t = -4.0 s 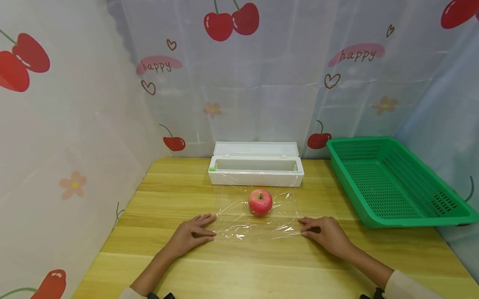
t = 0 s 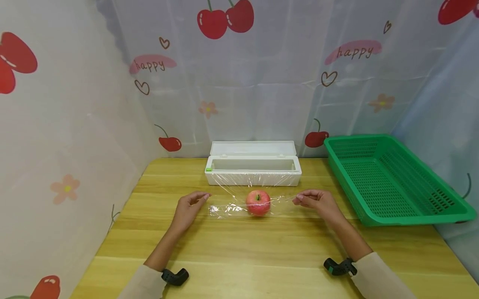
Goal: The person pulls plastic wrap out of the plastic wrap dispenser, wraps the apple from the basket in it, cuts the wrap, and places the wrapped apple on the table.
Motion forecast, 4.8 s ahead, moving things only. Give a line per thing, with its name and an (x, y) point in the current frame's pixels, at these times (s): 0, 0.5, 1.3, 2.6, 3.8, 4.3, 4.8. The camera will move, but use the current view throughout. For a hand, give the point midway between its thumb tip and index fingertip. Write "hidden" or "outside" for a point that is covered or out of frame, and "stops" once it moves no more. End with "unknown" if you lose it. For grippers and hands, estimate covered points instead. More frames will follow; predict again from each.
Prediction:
left hand: (211, 196) (234, 197) (258, 198) stops
right hand: (299, 197) (300, 196) (300, 195) (273, 198) (265, 197) stops

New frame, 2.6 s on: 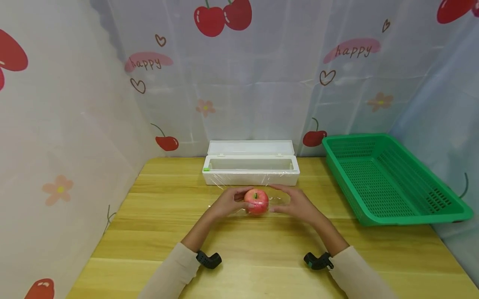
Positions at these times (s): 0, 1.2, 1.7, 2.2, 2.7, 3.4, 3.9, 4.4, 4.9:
left hand: (256, 197) (254, 195) (255, 197) (254, 197) (252, 194) (249, 190) (250, 190) (247, 186) (252, 185)
right hand: (271, 198) (263, 197) (262, 198) (261, 197) (264, 195) (258, 200) stops

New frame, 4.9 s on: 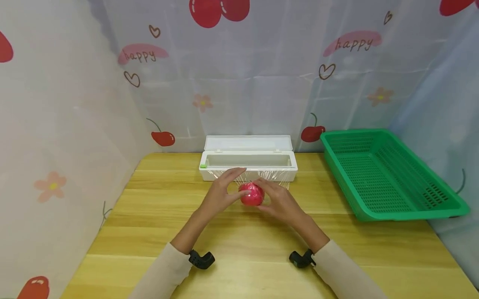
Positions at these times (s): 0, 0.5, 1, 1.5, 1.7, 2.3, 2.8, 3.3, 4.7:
left hand: (250, 181) (251, 196) (252, 194) (253, 195) (254, 195) (254, 197) (253, 198) (252, 198) (248, 195)

